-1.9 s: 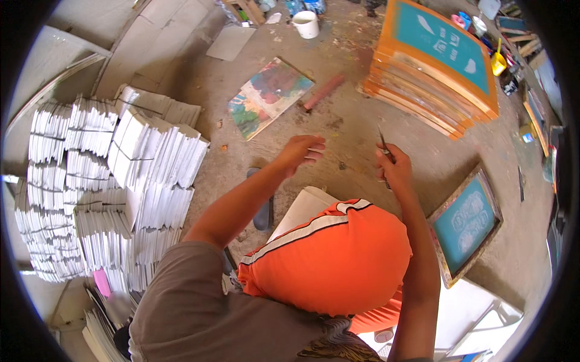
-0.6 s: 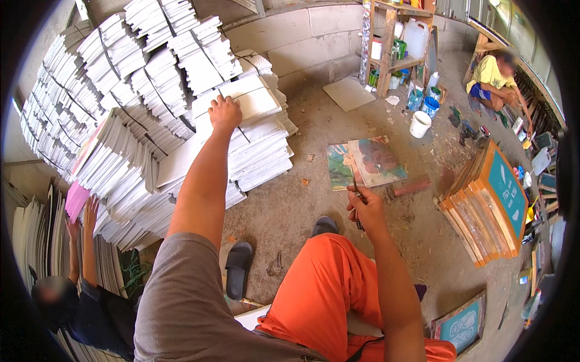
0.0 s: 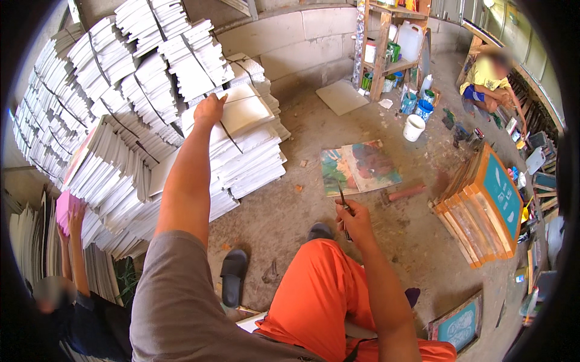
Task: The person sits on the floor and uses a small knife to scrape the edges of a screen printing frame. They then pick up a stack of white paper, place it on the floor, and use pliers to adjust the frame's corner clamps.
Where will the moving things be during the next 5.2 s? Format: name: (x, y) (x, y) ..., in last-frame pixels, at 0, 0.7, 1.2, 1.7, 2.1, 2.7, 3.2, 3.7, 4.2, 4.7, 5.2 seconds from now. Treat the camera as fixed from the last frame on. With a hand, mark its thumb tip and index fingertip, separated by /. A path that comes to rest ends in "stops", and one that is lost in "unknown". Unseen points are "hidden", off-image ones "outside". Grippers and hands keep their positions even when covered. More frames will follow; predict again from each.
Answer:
red and black screwdriver: (345, 211) (394, 230) (465, 314) (454, 361) outside outside stops
tied bundle of white paper: (228, 113) (337, 137) (457, 254) (457, 295) (448, 278) (440, 280) (434, 275) (432, 287) (431, 295) stops
worn wooden screen printing frame with teal mesh: (457, 326) (457, 326) (457, 326) (457, 326) (457, 326) (453, 331) (469, 337) (484, 319) (462, 296) (457, 295) (457, 293)
black-handled pliers: hidden hidden hidden hidden hidden hidden hidden hidden (445, 345) (436, 340) (433, 344)
dark blue-handled cutting pliers: hidden hidden hidden hidden hidden hidden hidden hidden (439, 346) (426, 342) (429, 344)
left hand: (229, 98)/(216, 107) (342, 106)/(324, 110) (481, 225)/(465, 222) (477, 277)/(465, 272) (458, 270)/(448, 265) (447, 275)/(439, 267) (436, 260)/(427, 233) (440, 262)/(433, 244) (457, 274)/(448, 275) (448, 270)/(443, 274) (446, 268)/(442, 271)
right hand: (337, 207)/(336, 201) (387, 220)/(384, 215) (473, 290)/(468, 286) (453, 353)/(452, 352) outside (441, 358)/(437, 360) (458, 361)/(459, 360) (471, 348)/(470, 348) (453, 324)/(446, 321) (431, 341)/(436, 349) (436, 347)/(439, 346)

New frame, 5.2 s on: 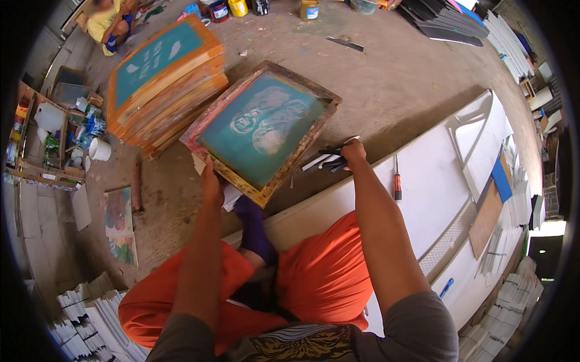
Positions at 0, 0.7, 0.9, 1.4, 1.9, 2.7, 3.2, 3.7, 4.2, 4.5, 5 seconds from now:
worn wooden screen printing frame with teal mesh: (265, 127) (261, 131) (261, 129) (254, 136) (244, 140) (244, 140) (251, 134) (245, 136) (253, 135) stops
black-handled pliers: (337, 156) (407, 190) (408, 188) (393, 139) (270, 183) (240, 171) (237, 126) (259, 149) (287, 199) (273, 221) (271, 223)
dark blue-handled cutting pliers: (333, 164) (399, 186) (407, 173) stops
left hand: (208, 157)/(219, 155) (200, 161)/(210, 162) (203, 161)/(210, 164) (213, 155)/(217, 154) (237, 169)/(257, 162) (236, 168)/(250, 176) (225, 174)/(231, 179) (226, 175)/(229, 179) (248, 182)/(249, 189) (241, 190)/(241, 193) (270, 213)/(269, 224)
right hand: (347, 149)/(347, 143) (409, 177)/(409, 171) (406, 170)/(407, 164) (395, 123)/(387, 120) (278, 149)/(261, 114) (235, 174)/(252, 158) (238, 128)/(244, 128) (264, 141)/(267, 142) (288, 188)/(291, 190) (277, 217)/(280, 221) (275, 221)/(277, 226)

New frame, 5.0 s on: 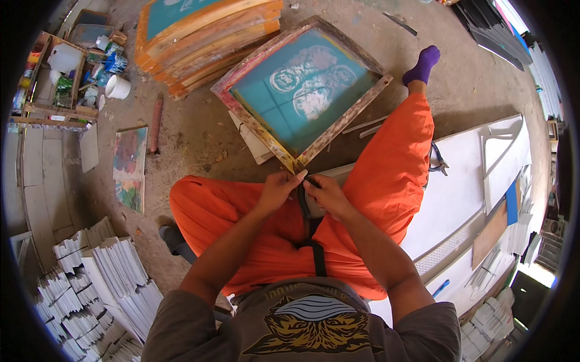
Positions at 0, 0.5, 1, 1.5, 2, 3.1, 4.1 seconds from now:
tied bundle of white paper: (254, 141) (254, 141) (254, 141) (254, 141) (254, 141) (260, 130) (251, 133)
worn wooden screen printing frame with teal mesh: (303, 91) (303, 90) (306, 85) (308, 83) (311, 77) (318, 77) (307, 83)
black-handled pliers: (303, 185) (304, 183) (302, 176) (297, 173) (309, 165) (336, 137) (311, 165)
left hand: (301, 174)/(297, 184) (286, 159)/(291, 177) (281, 149)/(286, 167) (285, 137)/(280, 129) (302, 128)/(295, 131) (249, 121)/(217, 120) (274, 123)/(250, 105)
right hand: (304, 182)/(305, 188) (307, 179)/(308, 188) (304, 171)/(309, 182) (299, 165)/(303, 179) (311, 161)/(315, 172) (333, 121)/(333, 127) (310, 163)/(309, 161)

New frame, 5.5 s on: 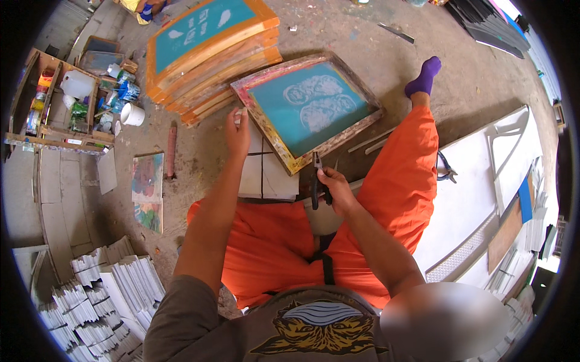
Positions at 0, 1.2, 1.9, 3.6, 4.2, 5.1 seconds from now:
black-handled pliers: (318, 178) (303, 178) (305, 179) (304, 175) (308, 176) (309, 180)
left hand: (244, 111)/(235, 108) (272, 142)/(262, 134) stops
right hand: (318, 171)/(313, 175) (293, 190)/(308, 170) (301, 193)/(298, 177) (304, 191)/(314, 173) (309, 192)/(299, 184) (310, 176)/(312, 185)

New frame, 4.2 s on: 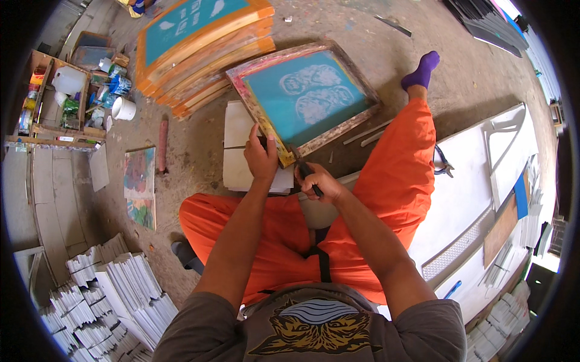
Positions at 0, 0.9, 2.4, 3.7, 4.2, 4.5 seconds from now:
black-handled pliers: (304, 168) (304, 173) (310, 160) stops
right hand: (304, 185)/(294, 177) (305, 169)/(307, 178) (306, 174)/(322, 159) (308, 171)/(309, 164) (310, 171)/(322, 153) (310, 172)/(323, 151)

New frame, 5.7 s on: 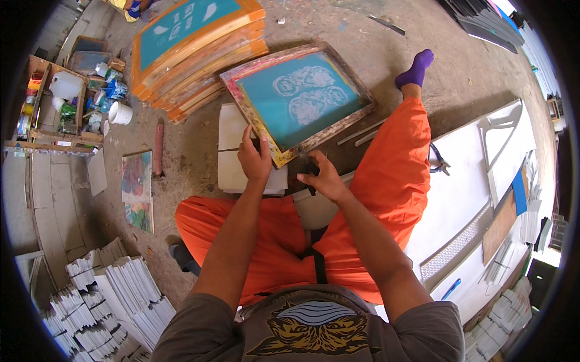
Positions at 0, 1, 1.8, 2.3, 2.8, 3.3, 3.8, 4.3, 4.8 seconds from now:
black-handled pliers: (307, 166) (294, 167) (298, 162) (309, 163) (295, 170) (296, 167) (296, 162) (297, 161) (302, 162)
right hand: (299, 170)/(304, 155) (286, 181)/(309, 159) (300, 174)/(303, 162) (310, 170)/(315, 156) (298, 161)/(296, 164) (300, 157)/(303, 163) (300, 175)/(308, 159) (304, 174)/(307, 162) (296, 178)/(295, 170)

